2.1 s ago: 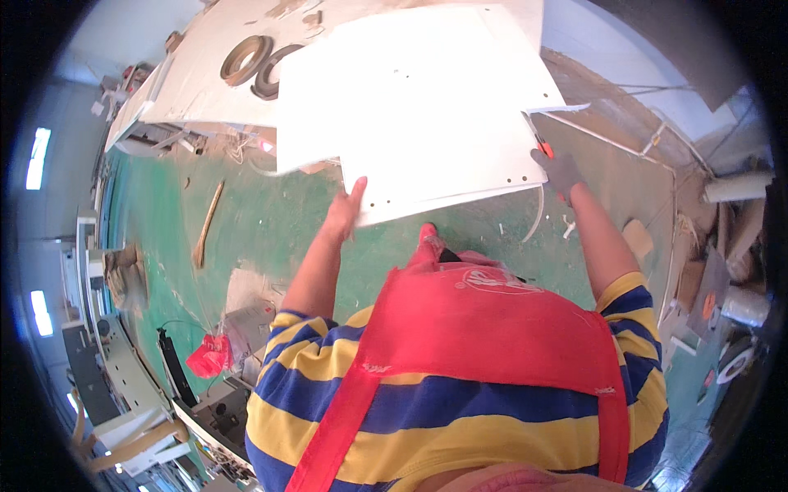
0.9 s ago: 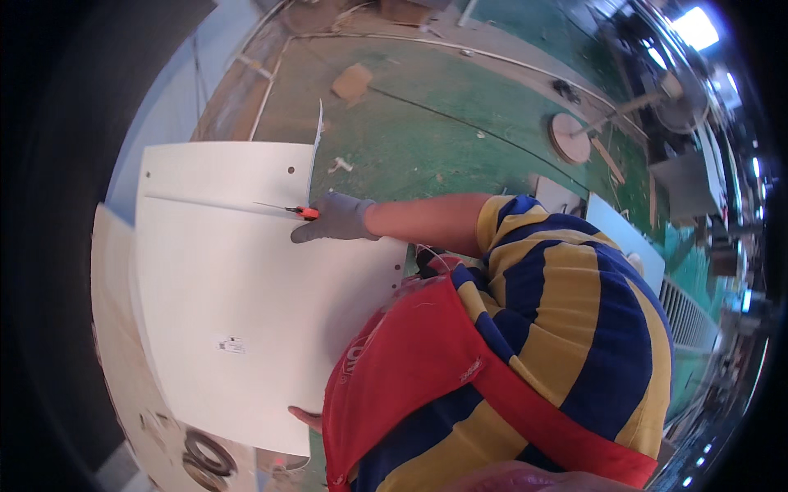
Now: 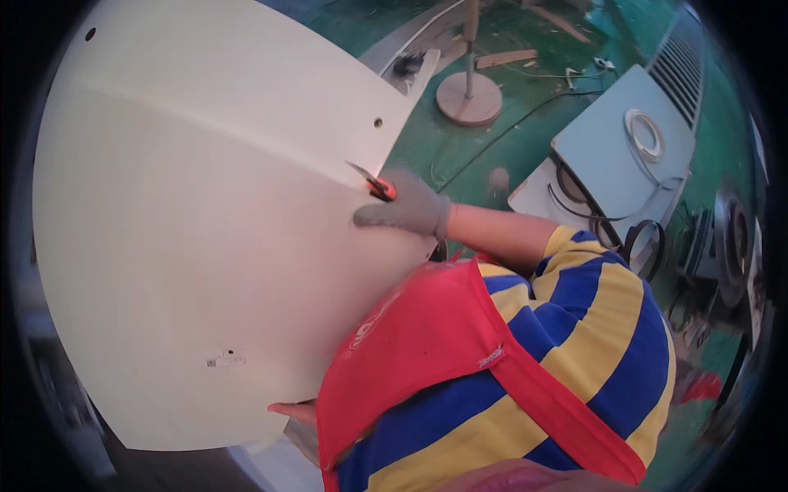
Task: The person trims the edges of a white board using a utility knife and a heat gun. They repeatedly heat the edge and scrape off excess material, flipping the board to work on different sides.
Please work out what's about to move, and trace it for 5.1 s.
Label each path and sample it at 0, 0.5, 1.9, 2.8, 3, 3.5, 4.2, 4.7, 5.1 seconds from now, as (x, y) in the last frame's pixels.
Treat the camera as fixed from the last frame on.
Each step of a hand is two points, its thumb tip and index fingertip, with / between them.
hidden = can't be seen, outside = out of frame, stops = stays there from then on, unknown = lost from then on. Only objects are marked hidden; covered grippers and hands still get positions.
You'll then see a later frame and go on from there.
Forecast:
white notched board with label: (203, 277) (172, 349) (191, 159) (296, 17) outside outside outside outside outside
white notched board: (246, 80) (137, 187) (86, 105) outside outside outside outside stops
orange utility knife: (376, 183) (308, 252) (253, 409) outside outside outside outside outside outside
right hand: (353, 221)/(371, 209) (289, 290)/(312, 270) (316, 315)/(345, 316) (364, 11)/(372, 30) outside outside outside outside outside

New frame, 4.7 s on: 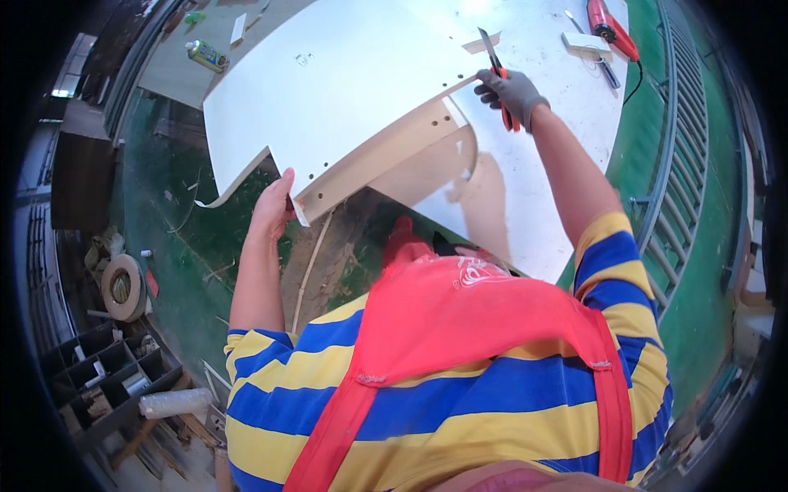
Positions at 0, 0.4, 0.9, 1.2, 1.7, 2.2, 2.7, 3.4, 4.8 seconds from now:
white notched board with label: (339, 86) (402, 118) (487, 163) (510, 184) (514, 169) (542, 167) stops
orange utility knife: (500, 76) (535, 179) (628, 178) (643, 160) (626, 84) (595, 52) (595, 52) hidden hidden
red heat gun: (605, 21) (605, 21) (605, 21) (605, 21) (605, 21) (599, 23) (628, 29) (685, 159) (680, 143)
left hand: (291, 169)/(304, 184) (465, 190)/(475, 200) (379, 226)/(344, 220) (401, 231)/(363, 243) (438, 241)/(417, 258) (544, 227)/(516, 217) (574, 224)/(555, 188) (550, 201)/(532, 163) (539, 204)/(512, 161)
right hand: (480, 74)/(481, 85) (505, 162)/(500, 174) (595, 166)/(596, 177) (617, 152)/(617, 161) (605, 81)/(606, 79) (588, 34)/(595, 30) (619, 31)/(615, 29) (665, 168)/(651, 177) (660, 172)/(646, 180)

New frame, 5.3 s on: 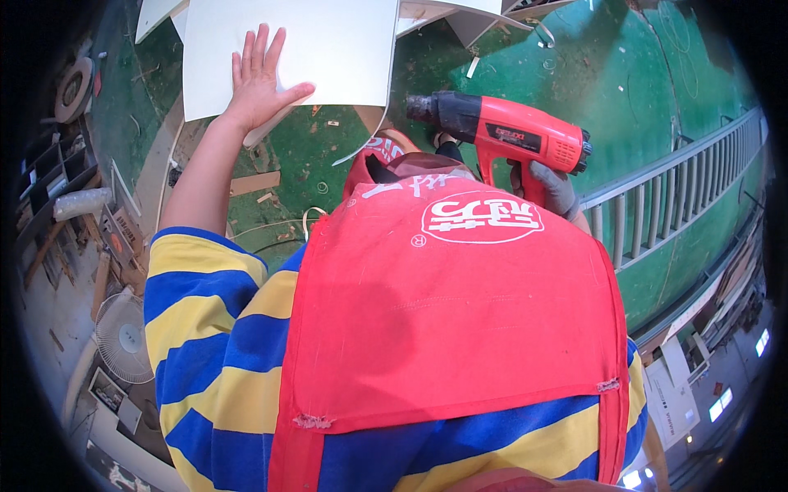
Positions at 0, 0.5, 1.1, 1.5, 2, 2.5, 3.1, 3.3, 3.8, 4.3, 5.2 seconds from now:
red heat gun: (511, 129) (511, 131) (510, 126) (512, 123) (511, 124) (509, 125) (509, 126) (509, 126) (508, 126) (511, 114) (513, 112)

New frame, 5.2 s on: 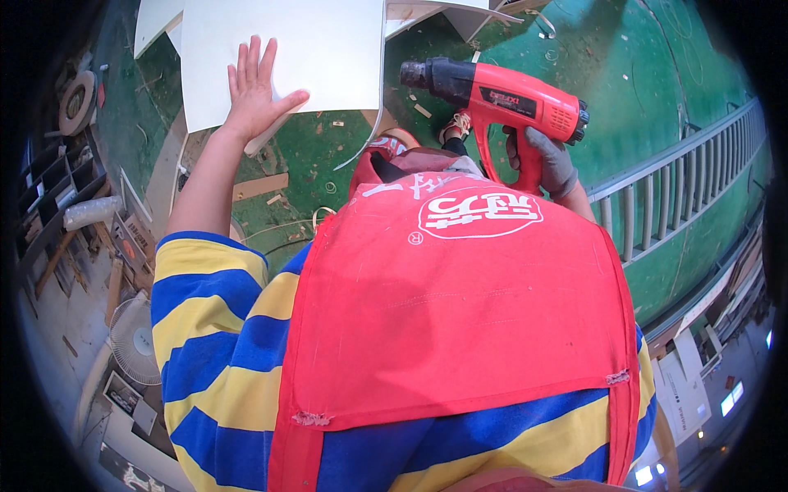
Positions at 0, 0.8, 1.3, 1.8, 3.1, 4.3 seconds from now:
red heat gun: (507, 96) (503, 107) (500, 111) (508, 101) hidden hidden
small white wood block: hidden hidden hidden hidden outside (435, 61)
right hand: (529, 129)/(510, 130) (530, 136)/(511, 136) (528, 137)/(511, 137) (533, 135)/(515, 134) outside (442, 55)/(440, 42)

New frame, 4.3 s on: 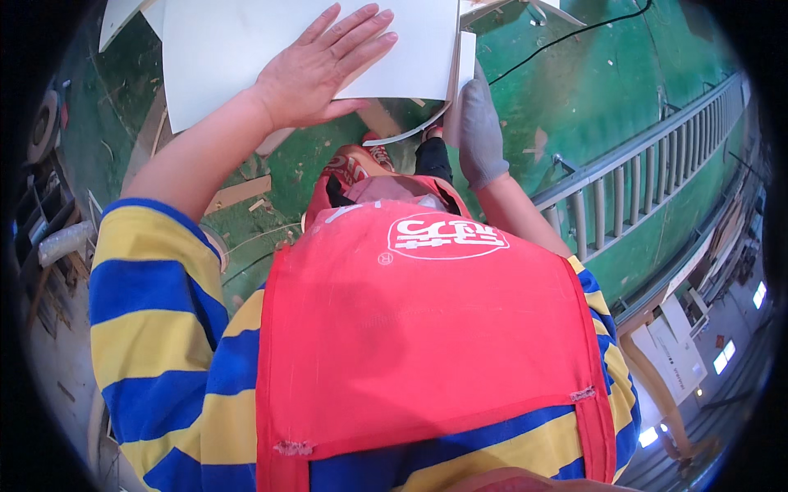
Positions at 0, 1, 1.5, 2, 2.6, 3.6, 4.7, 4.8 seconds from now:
small white wood block: (461, 84) (467, 96) (471, 95) (466, 96) (468, 93) (421, 85) (473, 107) (473, 105)
right hand: (475, 81)/(462, 59) (463, 92)/(459, 65) (463, 95)/(462, 66) (412, 136)/(466, 61) (412, 142)/(465, 59) (460, 58)/(418, 64) (481, 81)/(442, 78) (479, 79)/(443, 75)

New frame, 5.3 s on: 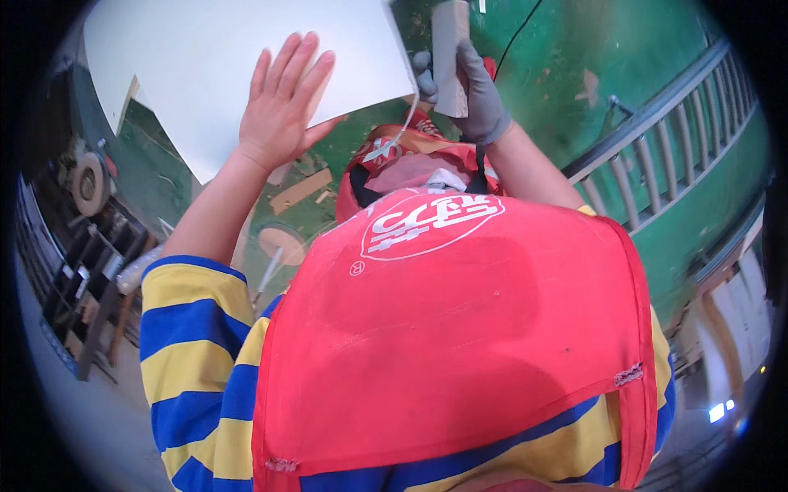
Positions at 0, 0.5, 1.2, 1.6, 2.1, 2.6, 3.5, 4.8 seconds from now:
small white wood block: (451, 58) (437, 55) (440, 67) (526, 12) hidden hidden hidden hidden
left hand: (337, 112)/(332, 51) (330, 120)/(318, 60) (344, 132)/(345, 64) (343, 115)/(334, 54) (326, 164)/(294, 160) (336, 138)/(362, 129) (326, 80)/(369, 81) (327, 70)/(372, 75)
right hand: (464, 42)/(421, 49) (456, 32)/(428, 34) (434, 28)/(397, 39) outside unknown

